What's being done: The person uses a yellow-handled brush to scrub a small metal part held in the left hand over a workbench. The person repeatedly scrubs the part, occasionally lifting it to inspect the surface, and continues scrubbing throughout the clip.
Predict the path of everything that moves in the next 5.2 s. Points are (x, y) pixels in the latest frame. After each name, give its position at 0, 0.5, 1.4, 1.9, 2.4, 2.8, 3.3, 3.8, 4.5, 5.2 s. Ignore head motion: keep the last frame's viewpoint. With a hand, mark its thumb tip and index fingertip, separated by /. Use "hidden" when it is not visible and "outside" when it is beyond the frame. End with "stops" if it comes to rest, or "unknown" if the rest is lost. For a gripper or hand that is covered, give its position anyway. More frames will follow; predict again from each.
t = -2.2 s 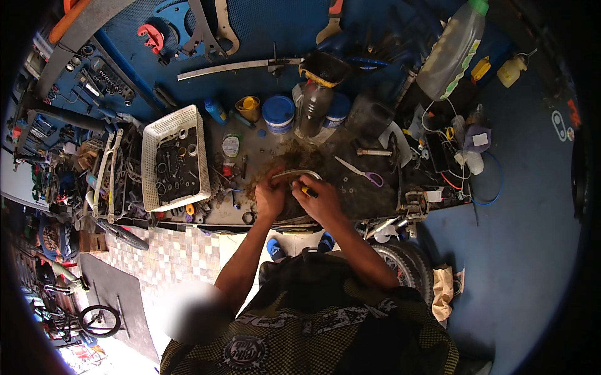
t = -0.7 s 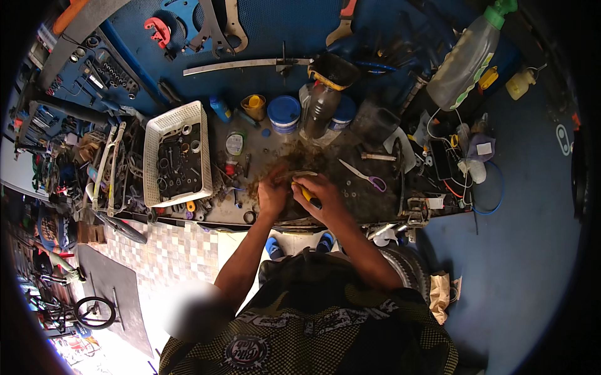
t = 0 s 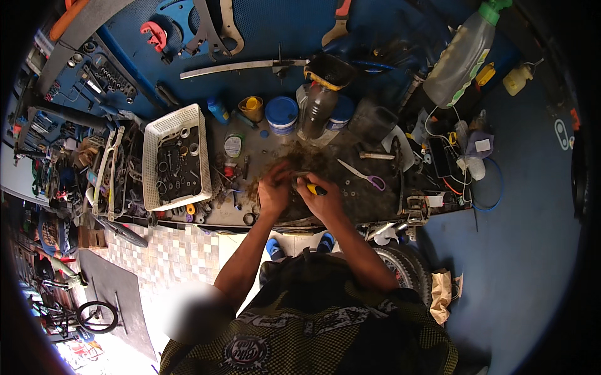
yellow-handled brush: (314, 188) (323, 178) (326, 186) (322, 190) (321, 204) (315, 222) (319, 221) (322, 205) (335, 195) (328, 198)
left hand: (287, 177)/(284, 162) (284, 179)/(283, 165) (286, 189)/(285, 174) (286, 190)/(284, 170) (287, 186)/(288, 176) (300, 188)/(301, 184) (333, 181)/(335, 175) (280, 233)/(277, 212) (312, 235)/(304, 202) (295, 228)/(296, 213)
right hand: (299, 181)/(304, 181) (311, 171)/(309, 180) (308, 179)/(310, 186) (304, 185)/(308, 187) (310, 201)/(315, 196) (306, 219)/(310, 215) (309, 218)/(313, 214) (309, 204)/(314, 199) (321, 189)/(325, 184) (316, 194)/(320, 188)

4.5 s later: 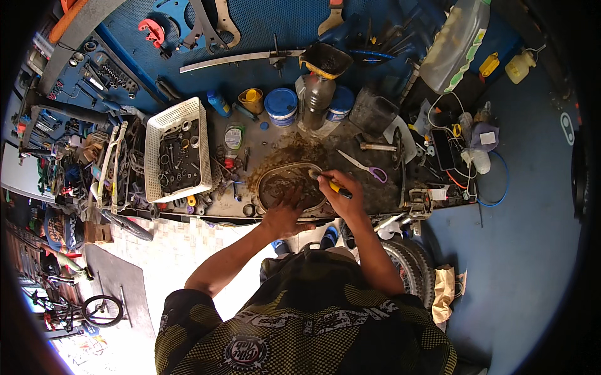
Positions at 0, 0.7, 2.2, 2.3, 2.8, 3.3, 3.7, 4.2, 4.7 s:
yellow-handled brush: (334, 187) (327, 189) (314, 184) (314, 186) (317, 185) (322, 182) (330, 178) (319, 180) (316, 183)
left hand: (312, 227)/(305, 194) (295, 219)/(296, 204) (280, 184)/(281, 171) (280, 185)/(282, 169) (282, 180)/(284, 167) (282, 184)/(283, 177) (277, 180)/(277, 175) (280, 180)/(280, 167) (278, 174)/(276, 159)
right hand: (321, 180)/(325, 176) (315, 185)/(320, 179) (296, 180)/(300, 183) (295, 178)/(300, 182) (301, 179)/(308, 183) (302, 180)/(308, 181) (313, 173)/(317, 175) (299, 179)/(302, 178) (295, 174)/(302, 176)

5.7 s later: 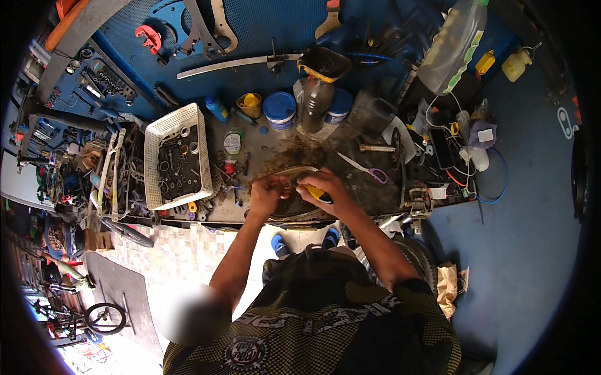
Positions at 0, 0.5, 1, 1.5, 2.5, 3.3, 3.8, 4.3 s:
yellow-handled brush: (315, 191) (322, 197) (315, 190) (324, 192) (325, 210) (352, 184) (345, 187) (349, 183)
small metal part: (286, 187) (287, 184) (283, 184) (286, 174) hidden hidden hidden hidden
left hand: (281, 184)/(285, 181) (284, 183)/(286, 173) (282, 181)/(280, 166) (282, 179)/(283, 169) (300, 167)/(302, 161) (336, 215)/(322, 187) (296, 225)/(285, 202) (291, 231)/(280, 213)
right hand: (300, 194)/(301, 184) (312, 196)/(316, 190) (297, 185)/(301, 184) (310, 189)/(314, 192) (313, 203)/(318, 200) (344, 175)/(342, 171) (334, 178)/(332, 173) (343, 174)/(340, 169)

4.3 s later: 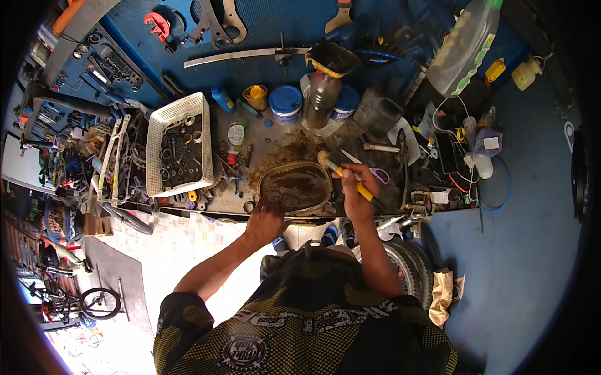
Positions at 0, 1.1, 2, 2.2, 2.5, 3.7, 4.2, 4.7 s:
yellow-handled brush: (351, 181) (378, 179) (334, 177) (335, 177) (337, 172) (385, 55) (358, 39) (361, 37)
oval metal tray: (295, 187) (295, 187) (294, 186) (293, 186) (292, 181) (270, 59) (280, 47) (283, 40)
left hand: (289, 226)/(280, 207) (304, 225)/(299, 205) (260, 191)/(258, 189) (259, 191)/(257, 190) (254, 184)/(252, 185) (208, 55)/(217, 58) (226, 33)/(228, 41) (230, 19)/(230, 25)
right hand: (345, 171)/(342, 166) (373, 169)/(370, 166) (319, 178)/(324, 170) (320, 177)/(323, 171) (320, 172)/(324, 165) (358, 45)/(361, 43) (335, 35)/(342, 32) (340, 33)/(346, 30)

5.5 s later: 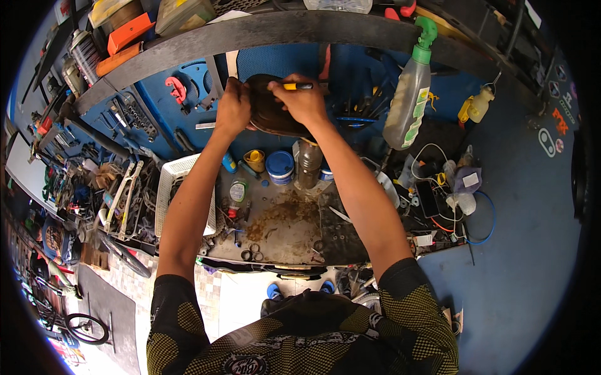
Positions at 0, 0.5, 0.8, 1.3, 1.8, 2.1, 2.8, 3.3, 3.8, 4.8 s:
yellow-handled brush: (290, 86) (310, 110) (305, 84) (318, 110) (323, 96) (319, 108) (313, 114) (324, 103) (327, 122) (309, 220)
oval metal tray: (276, 107) (278, 99) (288, 101) (289, 98) (294, 101) (286, 99) (288, 97) (291, 97) (275, 95) (285, 226)
left hand: (245, 83)/(241, 87) (249, 74)/(244, 77) (257, 70)/(251, 72) (262, 68)/(257, 68) (269, 72)/(262, 71) (263, 75)/(256, 76) (267, 76)/(260, 68) (270, 80)/(262, 76) (245, 81)/(238, 81) (256, 214)/(252, 217)
right hand: (269, 86)/(277, 88) (295, 124)/(299, 115) (286, 93)/(290, 84) (304, 115)/(309, 106) (307, 100)/(316, 94) (307, 112)/(317, 108) (295, 123)/(301, 115) (311, 107)/(317, 99) (313, 124)/(320, 118) (297, 223)/(297, 219)

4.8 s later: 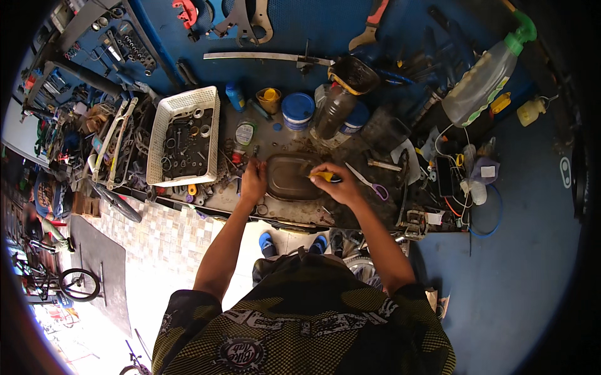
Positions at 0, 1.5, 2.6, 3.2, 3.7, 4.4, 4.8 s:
dark plastic jug: (386, 131) (380, 141) (325, 162) (329, 164) stops
left hand: (264, 161)/(258, 163) (287, 169)/(284, 150) (305, 165)/(299, 151) (256, 184)/(246, 176) (250, 193)/(241, 187) (252, 196)/(243, 190) (254, 196)/(245, 189)
right hand: (311, 178)/(311, 173) (370, 140)/(378, 128) (318, 166)/(320, 153) (317, 167)/(316, 154) stops

